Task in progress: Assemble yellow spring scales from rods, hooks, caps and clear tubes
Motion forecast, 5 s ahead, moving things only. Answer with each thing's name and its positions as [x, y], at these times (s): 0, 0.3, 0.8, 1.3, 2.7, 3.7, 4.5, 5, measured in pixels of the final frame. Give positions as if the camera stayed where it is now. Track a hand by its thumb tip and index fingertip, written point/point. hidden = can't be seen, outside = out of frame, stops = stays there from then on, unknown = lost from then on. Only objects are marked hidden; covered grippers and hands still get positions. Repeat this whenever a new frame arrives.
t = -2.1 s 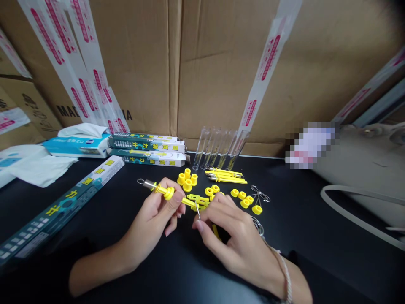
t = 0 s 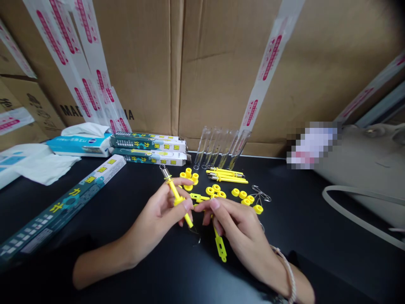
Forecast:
yellow rod with spring and cap: [178, 198] [176, 198] [178, 213] [181, 197] [173, 219] hidden hidden hidden
metal wire hook: [196, 236] [192, 234] [189, 259] [154, 264] hidden hidden hidden [130, 229]
flat yellow slotted connector: hidden hidden [216, 217] [216, 217] [217, 199] [218, 211] [220, 220] [217, 221]
left hand: [193, 197]/[192, 185] [182, 184]/[192, 199] [188, 191]/[191, 203] [188, 194]/[189, 211] [194, 207]/[199, 208] [191, 212]/[192, 228] [184, 210]/[185, 222] [181, 213]/[183, 224]
right hand: [210, 201]/[196, 215] [211, 200]/[199, 219] [226, 177]/[220, 181] [206, 205]/[202, 203] [214, 197]/[211, 194] [224, 202]/[230, 207] [223, 208]/[225, 209] [220, 208]/[222, 210]

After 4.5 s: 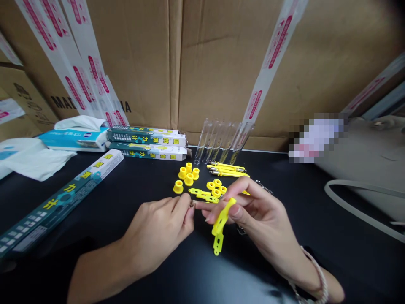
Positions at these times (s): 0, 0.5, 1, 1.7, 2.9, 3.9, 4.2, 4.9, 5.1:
metal wire hook: hidden [128, 226] [130, 224] [131, 223] [132, 222] [131, 222] [128, 226] [125, 232] [125, 234]
flat yellow slotted connector: [223, 217] [220, 218] [221, 215] [222, 216] [222, 210] [220, 206] [220, 206] [214, 204] [205, 207]
left hand: [185, 205]/[185, 218] [181, 209]/[183, 219] [180, 210]/[186, 220] [183, 210]/[187, 221] [183, 213]/[187, 224] [185, 213]/[187, 222] [183, 214]/[187, 222] [177, 215]/[183, 227] [176, 217]/[184, 225]
right hand: [227, 204]/[229, 205] [224, 204]/[225, 206] [224, 200]/[223, 200] [224, 201]/[223, 200] [225, 191]/[221, 194] [221, 189]/[218, 193] [222, 189]/[219, 192] [216, 190]/[217, 193] [210, 203]/[215, 203]

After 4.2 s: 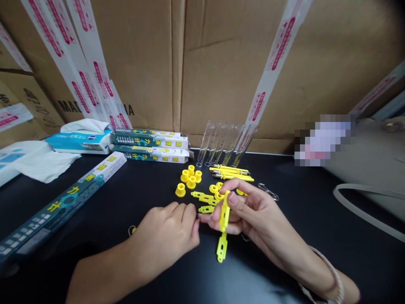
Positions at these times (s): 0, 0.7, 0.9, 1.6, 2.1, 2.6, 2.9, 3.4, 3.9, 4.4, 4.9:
metal wire hook: [131, 230] [128, 236] [129, 238] [128, 241] [127, 244] [128, 247] [127, 247] [126, 247] [126, 246] hidden hidden
flat yellow slotted connector: [225, 212] [219, 210] [210, 213] [207, 214] [205, 217] [202, 221] [205, 213] [205, 210] [202, 215] [202, 214] [209, 205]
left hand: [186, 219]/[190, 226] [180, 220]/[187, 232] [179, 221]/[187, 230] [181, 221]/[188, 229] [180, 221]/[187, 229] [176, 227]/[186, 233] [178, 220]/[184, 232] [174, 220]/[183, 234] [174, 222]/[184, 231] [178, 218]/[183, 233] [191, 220]/[195, 220]
right hand: [227, 194]/[223, 197] [220, 195]/[221, 198] [214, 208]/[219, 208] [210, 215]/[210, 215] [210, 219]/[209, 219] [206, 228]/[202, 232] [209, 214]/[207, 215] [208, 207]/[206, 202] [209, 222]/[203, 219] [207, 217]/[203, 217] [213, 201]/[208, 199]

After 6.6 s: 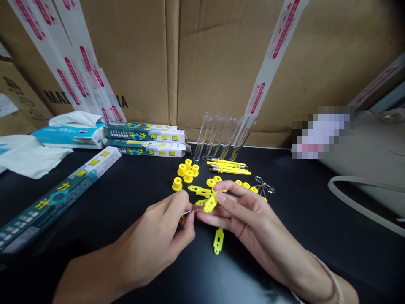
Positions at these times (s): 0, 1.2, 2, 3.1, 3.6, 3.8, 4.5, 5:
flat yellow slotted connector: [212, 201] [216, 228] [212, 235] [203, 207] [203, 211] [203, 212] [206, 207] [206, 219]
left hand: [186, 213]/[188, 223] [188, 215]/[189, 225] [185, 218]/[189, 219] [182, 217]/[187, 223] [182, 219]/[188, 222] [182, 218]/[188, 221] [188, 214]/[188, 219] [186, 214]/[190, 210]
right hand: [219, 193]/[214, 191] [220, 219]/[223, 207] [217, 226]/[219, 214] [209, 209]/[207, 208] [211, 216]/[204, 213] [210, 216]/[206, 215] [205, 208]/[212, 209] [210, 225]/[198, 222]

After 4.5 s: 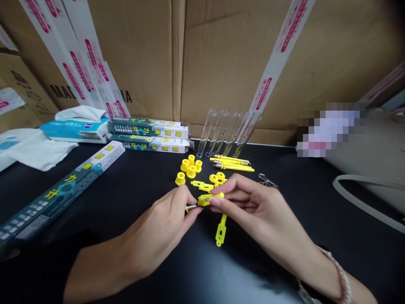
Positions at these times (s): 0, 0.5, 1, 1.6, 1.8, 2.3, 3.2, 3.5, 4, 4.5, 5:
yellow rod with spring and cap: [187, 209] [184, 207] [187, 208] [189, 215] [190, 216] [190, 218] [187, 218] [184, 217] [180, 213] [178, 212] [196, 215]
flat yellow slotted connector: [209, 199] [210, 211] [207, 208] [210, 206] [212, 205] [215, 206] [219, 205] [221, 204] [222, 201] [227, 210] [222, 205]
left hand: [191, 208]/[191, 212] [189, 207]/[193, 204] [191, 208]/[193, 210] [195, 212]/[193, 219] [198, 216]/[194, 221] [205, 220]/[203, 220] [204, 213]/[199, 222] [205, 212]/[200, 224] [206, 210]/[197, 218] [200, 202]/[203, 210] [211, 219]/[208, 228]
right hand: [209, 200]/[215, 202] [214, 217]/[201, 214] [208, 213]/[206, 213] [205, 208]/[215, 213] [203, 208]/[215, 212] [212, 197]/[211, 199] [211, 205]/[222, 210] [215, 199]/[225, 206] [223, 196]/[227, 198] [229, 213]/[229, 215] [214, 199]/[224, 200]

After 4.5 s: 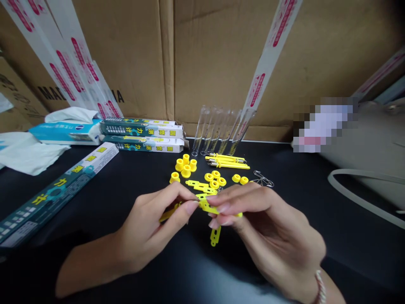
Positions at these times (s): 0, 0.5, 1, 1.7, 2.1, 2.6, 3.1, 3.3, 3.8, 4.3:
yellow rod with spring and cap: [169, 214] [189, 216] [177, 217] [177, 211] [178, 218] [177, 216] [174, 210] [175, 207] [163, 225] [164, 218]
metal wire hook: hidden hidden hidden [136, 261] hidden hidden hidden [138, 265] [144, 259] [144, 258]
flat yellow slotted connector: [217, 210] [213, 206] [214, 201] [213, 199] [211, 201] [211, 196] [209, 191] [211, 190] [212, 196] [207, 194]
left hand: [191, 203]/[196, 211] [203, 220]/[201, 229] [200, 216]/[204, 221] [204, 213]/[207, 208] [202, 220]/[193, 223] [201, 212]/[195, 218] [201, 210]/[196, 208] [202, 204]/[194, 202] [202, 201]/[201, 202] [197, 190]/[193, 201]
right hand: [220, 214]/[218, 216] [203, 200]/[216, 200] [203, 195]/[223, 198] [208, 208]/[205, 199] [199, 213]/[215, 210] [197, 199]/[216, 205] [204, 195]/[205, 193] [209, 192]/[206, 190] [214, 200]/[209, 198] [209, 204]/[204, 197]

